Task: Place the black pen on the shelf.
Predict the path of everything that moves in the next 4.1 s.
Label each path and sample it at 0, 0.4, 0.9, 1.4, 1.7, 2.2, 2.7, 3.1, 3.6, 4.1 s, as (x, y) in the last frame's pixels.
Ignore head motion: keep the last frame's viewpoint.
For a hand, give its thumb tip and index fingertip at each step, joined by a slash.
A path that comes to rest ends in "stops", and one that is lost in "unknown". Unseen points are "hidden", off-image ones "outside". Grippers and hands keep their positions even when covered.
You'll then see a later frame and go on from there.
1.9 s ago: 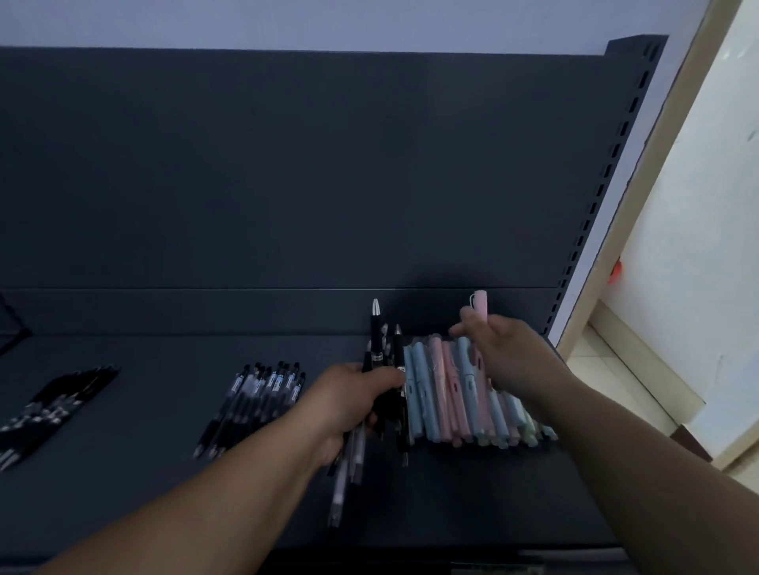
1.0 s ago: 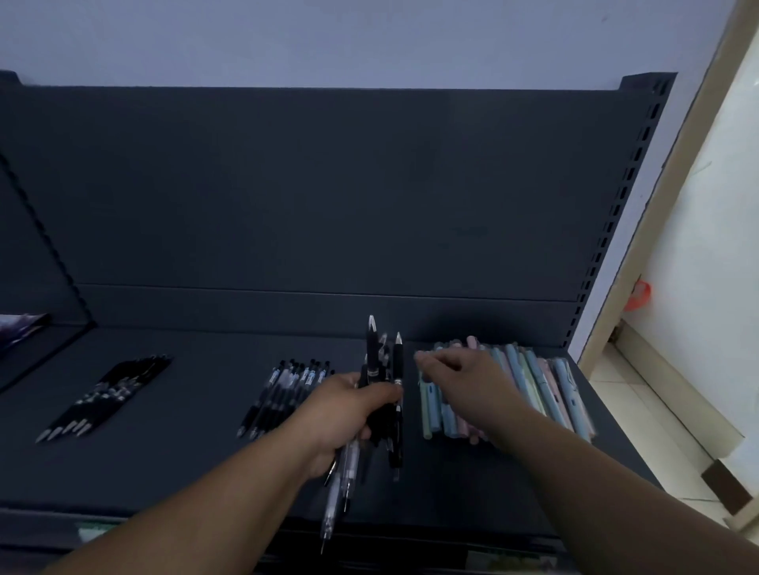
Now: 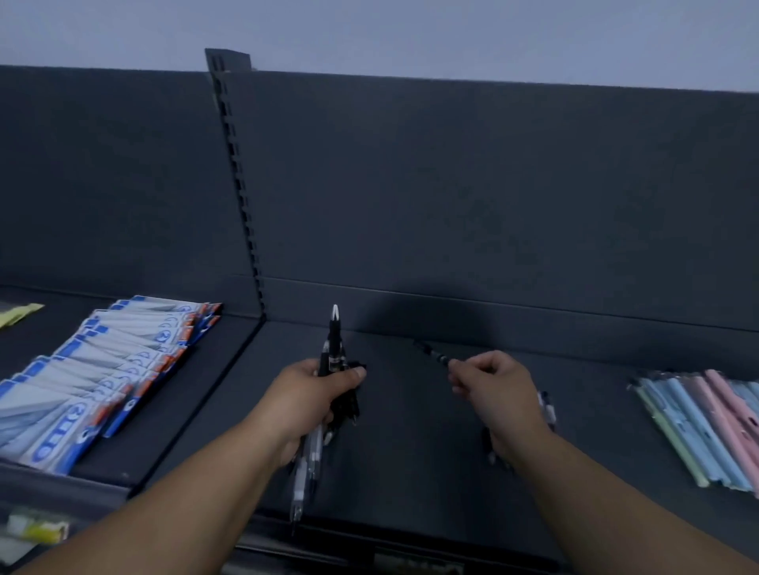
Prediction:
bunch of black and clear pens: (325, 397) (269, 414) (294, 410) (310, 426) (292, 415) (297, 424) (308, 424) (318, 397) (367, 353) (477, 398)
black pen: (451, 364) (362, 404) (360, 406) (358, 408) (356, 409) (356, 409) (356, 409) (356, 409) hidden hidden
black pen: (336, 344) (283, 357) (315, 360) (349, 365) (379, 342) (393, 398) (380, 413) (370, 398) hidden hidden
left hand: (365, 366)/(357, 375) (315, 383)/(314, 390) (344, 391)/(343, 402) (373, 411)/(357, 422) (332, 352)/(327, 366) (324, 359)/(319, 373) (327, 350)/(333, 377) (323, 333)/(323, 345) (387, 346)/(385, 337) (459, 396)/(477, 383)
right hand: (452, 363)/(460, 374) (365, 422)/(372, 420) (338, 369)/(328, 361) (326, 358)/(328, 358) (384, 317)/(385, 328) (384, 417)/(382, 401) (366, 470)/(366, 400) (357, 399)/(361, 411) (394, 378)/(357, 402) (485, 370)/(471, 396)

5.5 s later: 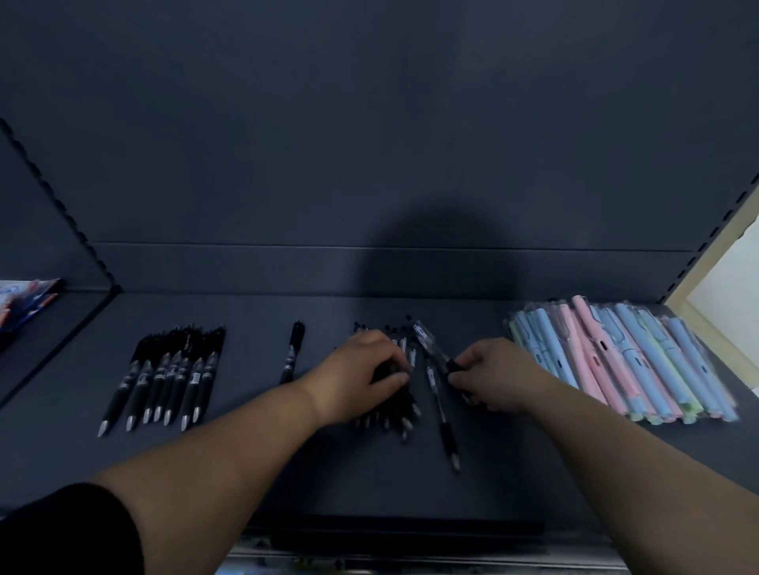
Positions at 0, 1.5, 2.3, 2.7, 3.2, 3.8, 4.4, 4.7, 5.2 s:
black pen: (291, 358) (291, 358) (291, 358) (291, 358) (289, 357) (106, 382) (136, 374) hidden hidden
left hand: (407, 377)/(409, 366) (379, 388)/(392, 339) (375, 449)/(385, 349) (389, 423)/(395, 353) (283, 370)/(285, 342) (102, 390)/(95, 373) (139, 389)/(149, 341) (45, 443)/(51, 388) outside
right hand: (445, 377)/(453, 372) (414, 348)/(410, 316) (404, 454)/(414, 339) (405, 430)/(406, 347) (364, 385)/(386, 333) (209, 399)/(228, 354) (122, 437)/(166, 383) (84, 434)/(138, 376) outside

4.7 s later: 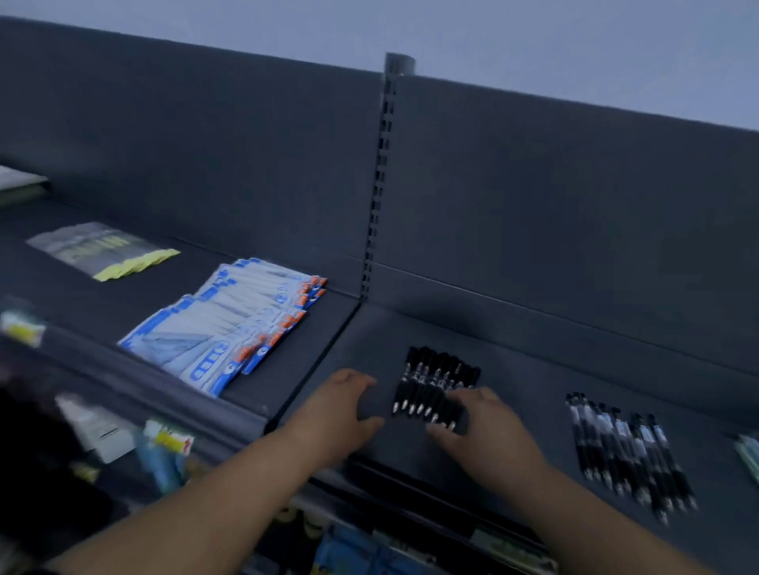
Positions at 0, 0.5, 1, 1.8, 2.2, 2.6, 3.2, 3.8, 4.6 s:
left hand: (384, 413)/(378, 371) outside outside outside outside outside outside outside outside
right hand: (424, 418)/(443, 383) outside outside outside outside outside outside outside outside

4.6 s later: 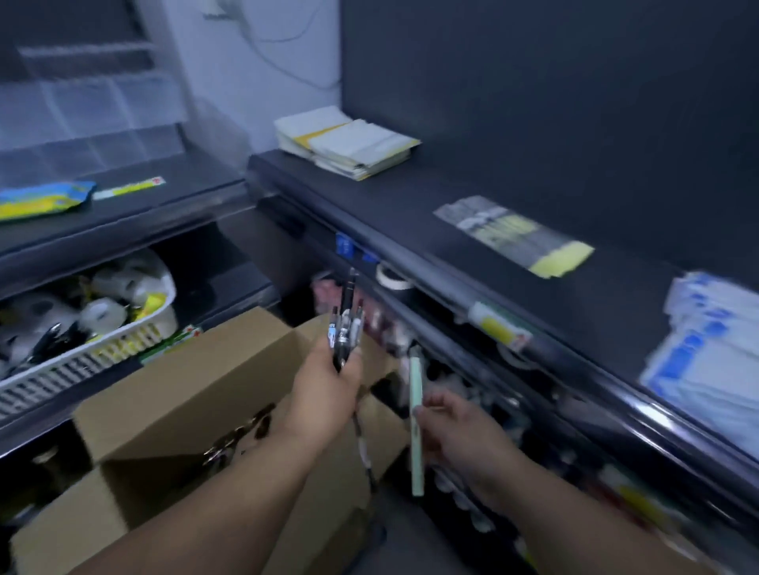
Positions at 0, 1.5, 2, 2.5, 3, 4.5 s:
bunch of black and clear pens: (346, 350) hidden hidden hidden hidden outside
black pen: (345, 322) hidden hidden hidden hidden outside

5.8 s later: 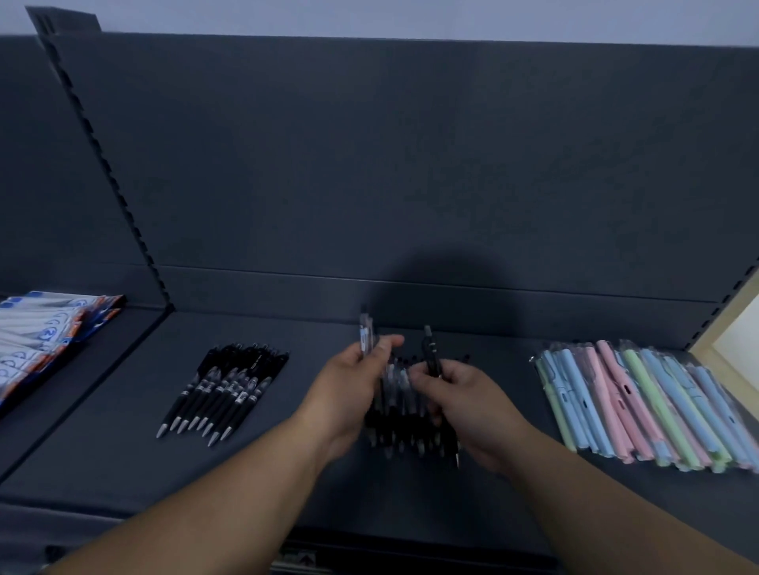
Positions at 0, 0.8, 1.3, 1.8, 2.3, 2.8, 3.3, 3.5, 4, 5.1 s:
bunch of black and clear pens: (366, 344) (397, 387) hidden hidden hidden hidden hidden hidden hidden hidden
black pen: (439, 389) (475, 414) (469, 413) (444, 397) (285, 407) (254, 405) hidden hidden hidden hidden
left hand: (389, 338)/(408, 338) (397, 382)/(392, 353) (436, 415)/(429, 368) (411, 414)/(387, 351) (217, 416)/(189, 365) (213, 452)/(206, 369) (120, 470)/(87, 427) outside unknown
right hand: (410, 374)/(404, 378) (454, 394)/(459, 387) (449, 394)/(457, 381) (413, 355)/(417, 373) (275, 373)/(283, 388) (233, 439)/(266, 371) (171, 426)/(171, 389) (57, 561)/(38, 501) outside outside

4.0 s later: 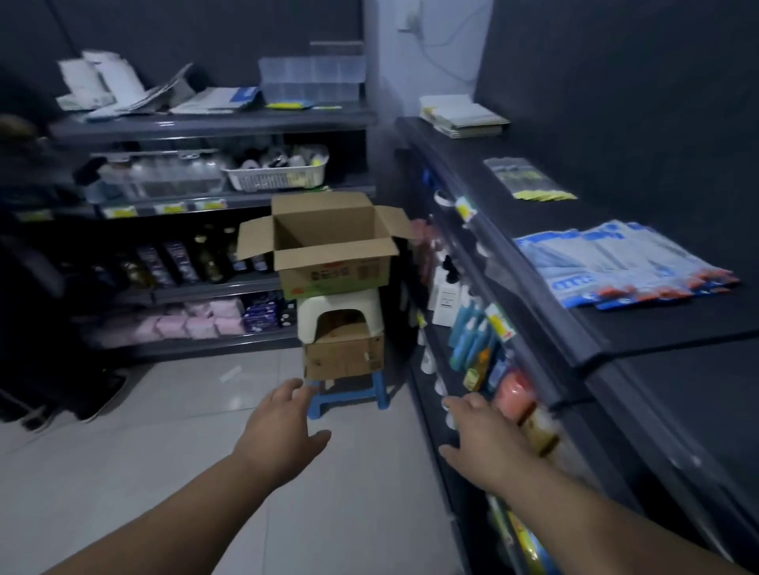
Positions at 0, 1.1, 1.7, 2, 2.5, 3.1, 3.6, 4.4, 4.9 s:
bunch of pastel and black pens: hidden hidden hidden hidden (317, 261) (317, 270) (303, 245) (307, 194) (343, 192)
bunch of black pens: hidden hidden hidden hidden (335, 262) (341, 267) (342, 234) (349, 198) (380, 197)
left hand: (334, 423)/(321, 375) (315, 232)/(302, 222) (331, 277)/(325, 262) (326, 274)/(325, 253) (326, 267)/(306, 261) (327, 264)/(316, 267) (317, 234)/(307, 240) (318, 186)/(311, 187) (353, 182)/(354, 185)
right hand: (435, 441)/(442, 399) (357, 223)/(359, 214) (350, 270)/(344, 261) (346, 267)/(339, 262) (339, 264)/(327, 257) (347, 264)/(341, 263) (346, 235)/(348, 234) (346, 196)/(350, 206) (382, 194)/(378, 210)

